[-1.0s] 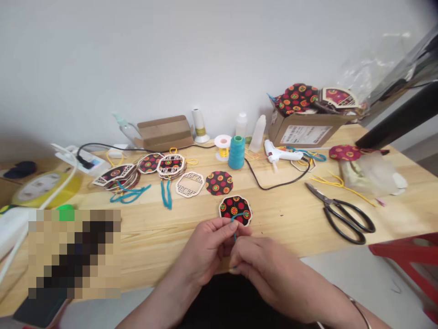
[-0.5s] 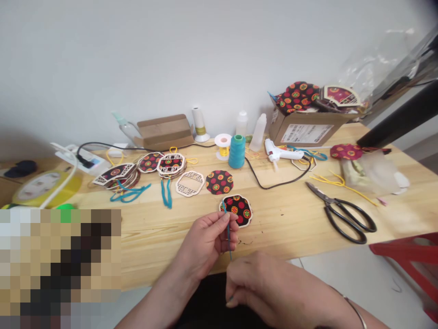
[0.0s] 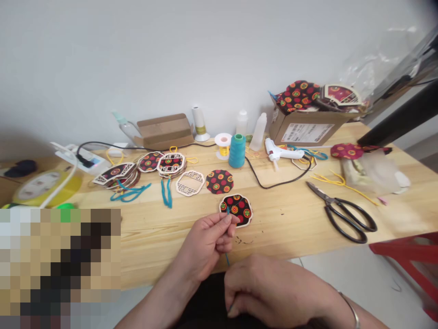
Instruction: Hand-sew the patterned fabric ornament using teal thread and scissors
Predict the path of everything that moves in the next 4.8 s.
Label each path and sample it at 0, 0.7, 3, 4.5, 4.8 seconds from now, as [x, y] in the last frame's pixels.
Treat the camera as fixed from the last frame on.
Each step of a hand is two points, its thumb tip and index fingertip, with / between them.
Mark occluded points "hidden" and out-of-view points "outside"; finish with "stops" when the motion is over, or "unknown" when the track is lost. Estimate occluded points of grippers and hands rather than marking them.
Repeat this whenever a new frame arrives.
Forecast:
teal cord: [227, 257] [220, 263] [216, 257] [211, 250] [212, 253]
black-handled scissors: [338, 208] [338, 208] [271, 247] [270, 284] [300, 230]
left hand: [235, 217]/[238, 222] [239, 221]/[237, 241] [229, 213]/[232, 220] [220, 209]/[221, 212] [221, 209]/[222, 214]
right hand: [235, 314]/[232, 319] [233, 216]/[239, 223] [259, 246]/[262, 263] [268, 318]/[278, 291] [293, 235]/[306, 238]

